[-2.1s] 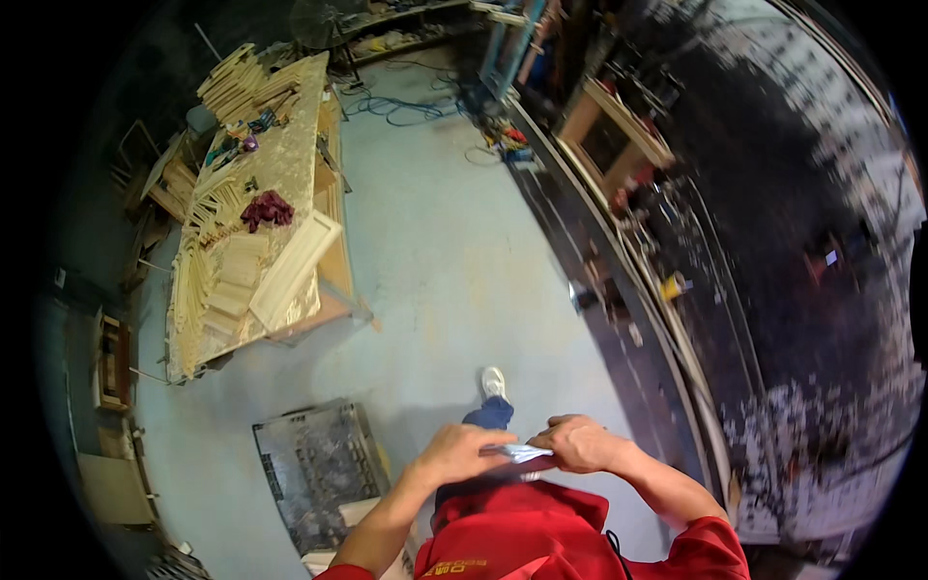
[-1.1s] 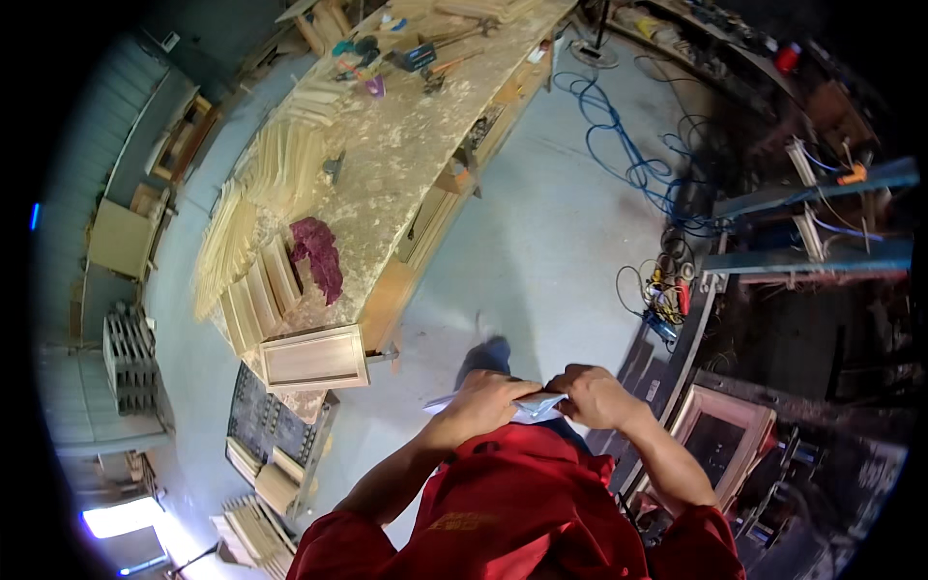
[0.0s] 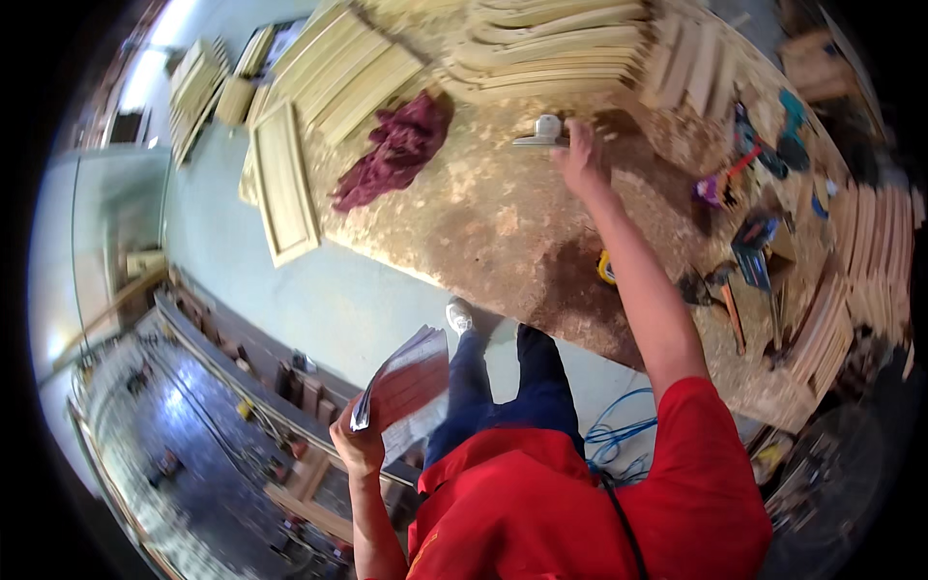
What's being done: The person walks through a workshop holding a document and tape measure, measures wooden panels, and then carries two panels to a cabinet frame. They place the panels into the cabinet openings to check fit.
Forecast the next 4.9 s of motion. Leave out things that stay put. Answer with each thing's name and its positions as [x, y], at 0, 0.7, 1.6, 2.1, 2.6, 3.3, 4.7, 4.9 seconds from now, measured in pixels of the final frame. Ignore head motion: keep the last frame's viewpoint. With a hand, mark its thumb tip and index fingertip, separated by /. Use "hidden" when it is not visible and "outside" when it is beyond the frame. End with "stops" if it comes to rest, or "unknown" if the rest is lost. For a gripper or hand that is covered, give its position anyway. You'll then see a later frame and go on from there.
stack of white paper sheets: [406, 391] [419, 474] [442, 567] [483, 579] [460, 562] [469, 553] stops
yellow tape measure: [608, 267] [608, 267] [608, 267] [608, 267] [608, 267] [608, 267] [608, 267] [623, 250]
large metal bulldog clip: [544, 135] [327, 522] outside outside [466, 573] [469, 561] outside outside
left hand: [372, 402]/[369, 394] [408, 480]/[407, 472] [444, 574]/[446, 558] [486, 579]/[481, 575] [481, 564]/[480, 564] [482, 556]/[483, 560] outside outside
right hand: [557, 154]/[570, 125] [356, 487]/[336, 467] [415, 564]/[406, 559] outside [481, 534]/[476, 535] [510, 488]/[508, 483] [623, 311]/[630, 285] [619, 251]/[644, 221]

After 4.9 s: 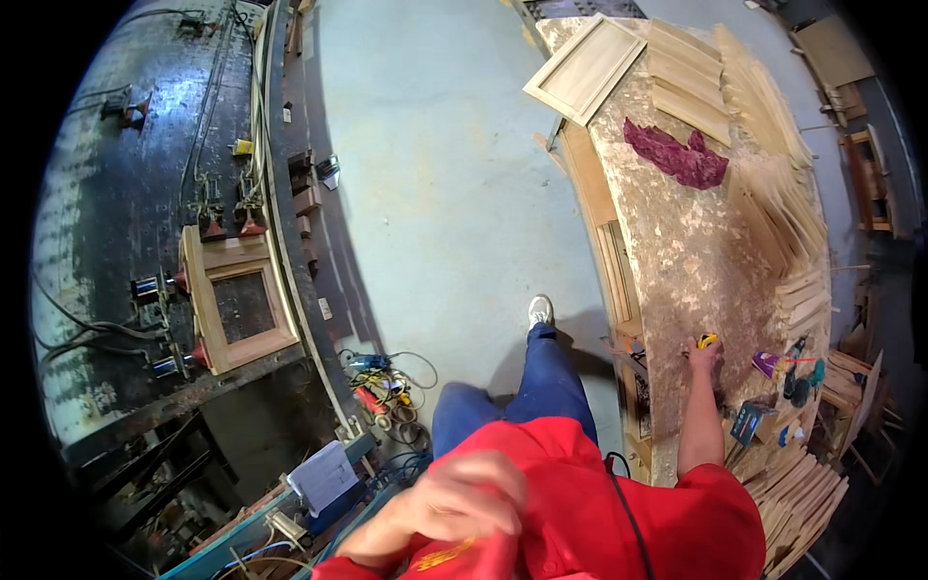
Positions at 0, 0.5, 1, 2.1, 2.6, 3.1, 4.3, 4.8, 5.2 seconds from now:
yellow tape measure: [708, 342] [638, 292] [584, 135] outside outside outside outside outside outside
light wooden cabinet door panel: [584, 70] [584, 70] [584, 70] outside outside outside outside outside outside
left hand: [492, 529]/[506, 523] [553, 48]/[561, 38] [524, 44]/[528, 45] outside outside outside outside outside outside
right hand: [691, 343]/[717, 341] [657, 290]/[644, 298] [585, 161]/[573, 167] outside outside outside outside outside outside

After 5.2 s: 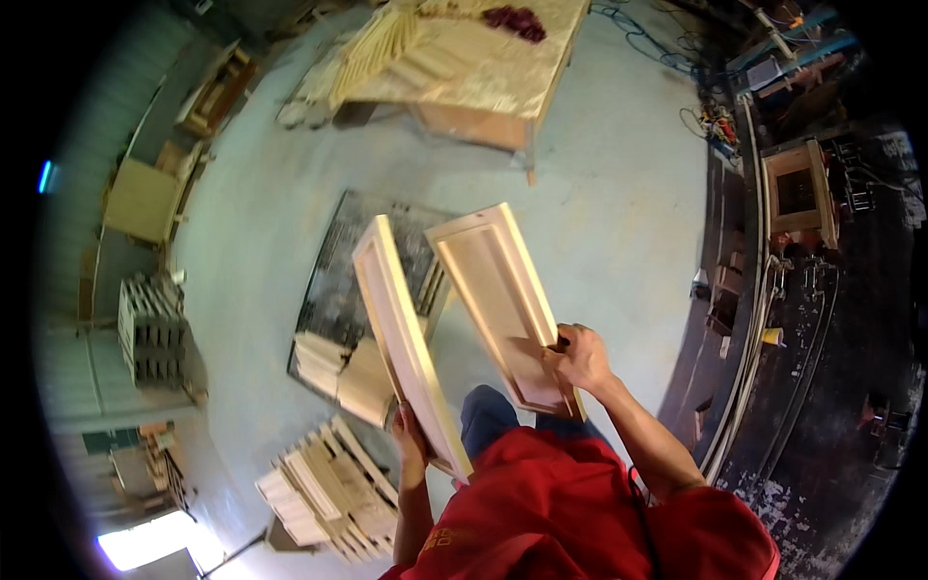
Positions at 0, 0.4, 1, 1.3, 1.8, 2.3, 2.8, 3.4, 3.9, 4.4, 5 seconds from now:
yellow tape measure: [546, 333] [669, 220] [668, 55] [638, 16] [612, 16] [611, 10] outside stops
light wooden cabinet door panel: [405, 345] [522, 158] [555, 35] [548, 20] [542, 16] [541, 8] stops
light wooden cabinet door panel: [505, 310] [639, 169] [638, 31] [606, 4] [576, 12] [572, 8] [571, 0] stops
left hand: [399, 405]/[414, 403] [495, 200]/[487, 219] [546, 44]/[533, 54] [545, 27]/[537, 38] [540, 27]/[536, 34] [544, 18]/[536, 19] outside outside [554, 3]/outside stops
right hand: [548, 353]/[559, 348] [654, 194]/[655, 200] [653, 43]/[655, 49] [620, 9]/[622, 13] [591, 14]/[601, 21] [596, 11]/[600, 17] outside outside stops

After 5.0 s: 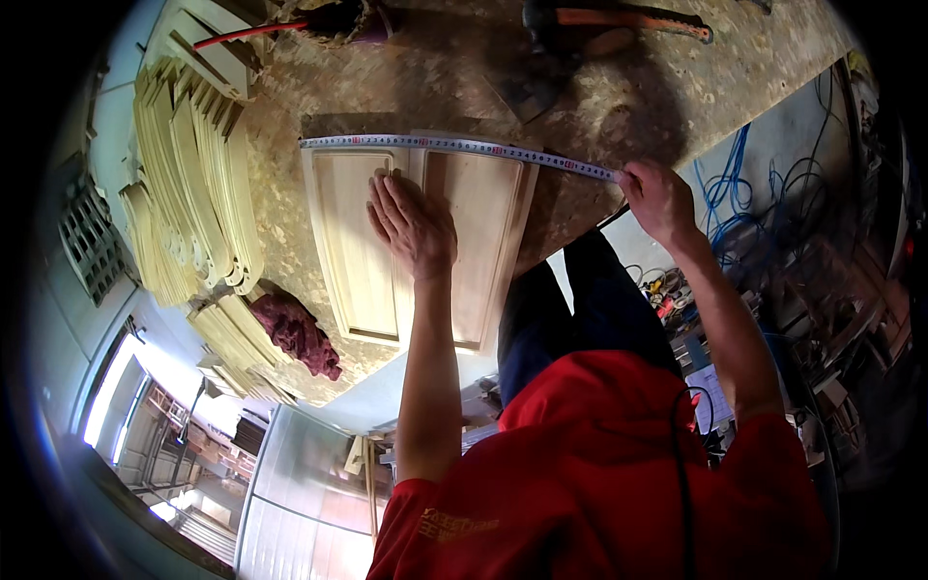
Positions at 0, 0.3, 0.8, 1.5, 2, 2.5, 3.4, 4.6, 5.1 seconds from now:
yellow tape measure: [631, 181] [630, 181] [630, 179] [629, 180] [630, 180] [629, 180] [628, 178] [564, 351] [558, 346]
right hand: [622, 175]/[633, 180] [621, 174]/[632, 180] [621, 172]/[632, 180] [622, 172]/[630, 179] [621, 172]/[630, 179] [621, 173]/[630, 180] [622, 173]/[630, 178] [552, 347]/[562, 347] [547, 344]/[559, 344]

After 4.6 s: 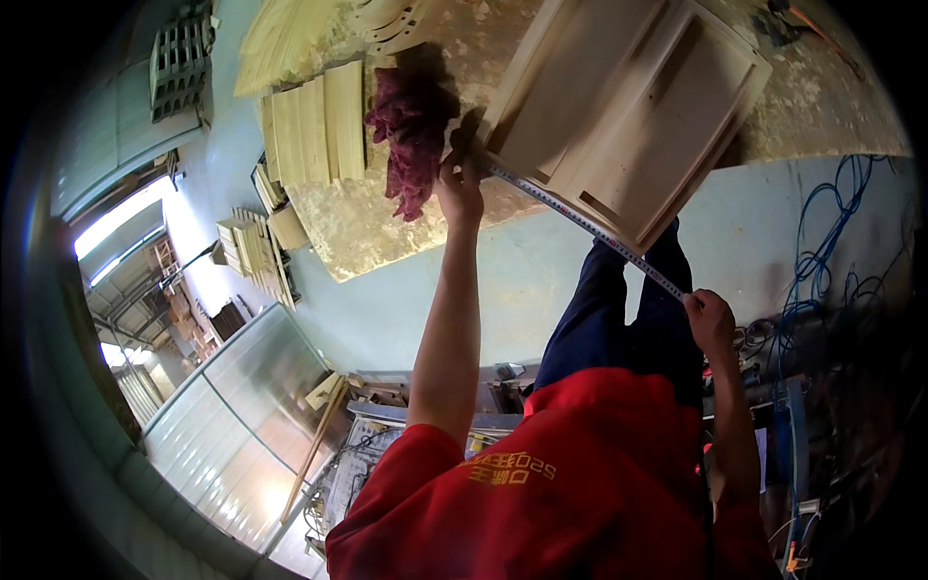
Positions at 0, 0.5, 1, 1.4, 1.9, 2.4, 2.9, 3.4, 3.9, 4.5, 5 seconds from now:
yellow tape measure: [696, 306] [689, 299] [689, 299] [690, 299] [689, 297] [690, 297] [686, 289] [656, 268] stops
left hand: [469, 160]/[462, 153] [477, 152]/[463, 147] [479, 155]/[459, 142] [607, 165]/[569, 115] [610, 156]/[575, 116] stops
right hand: [687, 295]/[692, 302] [682, 290]/[688, 300] [682, 290]/[688, 299] [683, 291]/[688, 300] [684, 290]/[689, 301] [683, 289]/[689, 300] [677, 283]/[686, 295] [648, 261]/[658, 276] stops

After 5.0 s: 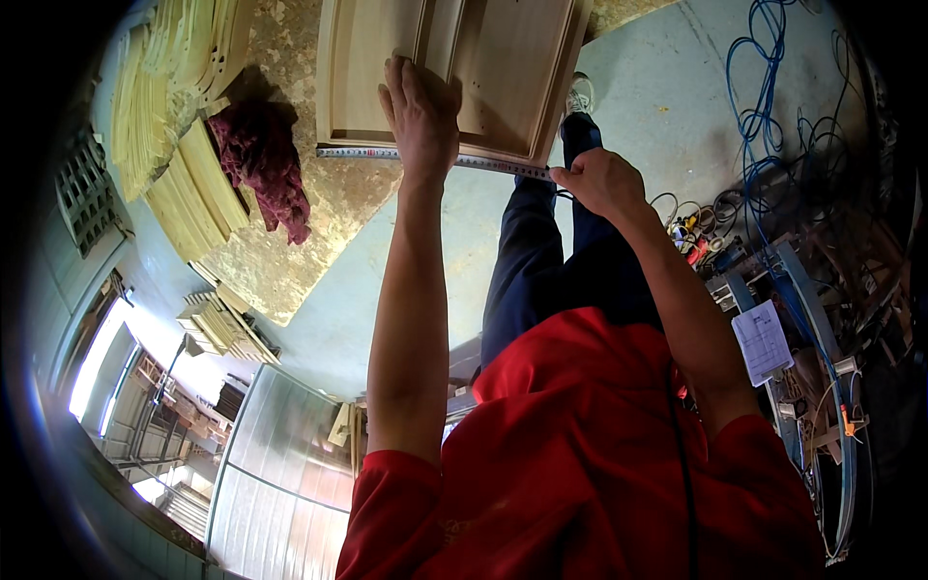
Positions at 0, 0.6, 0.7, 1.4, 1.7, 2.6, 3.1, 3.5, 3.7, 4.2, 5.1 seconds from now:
yellow tape measure: [570, 177] [570, 177] [570, 178] [569, 177] [569, 177] [569, 178] [569, 178] [569, 176] [571, 179] [565, 204] [598, 212]
right hand: [556, 175]/[580, 182] [558, 173]/[580, 184] [558, 173]/[580, 184] [558, 174]/[580, 184] [557, 174]/[580, 184] [557, 173]/[580, 183] [554, 175]/[581, 183] [556, 173]/[582, 182] [556, 176]/[582, 185] [543, 200]/[570, 202] [575, 212]/[598, 212]

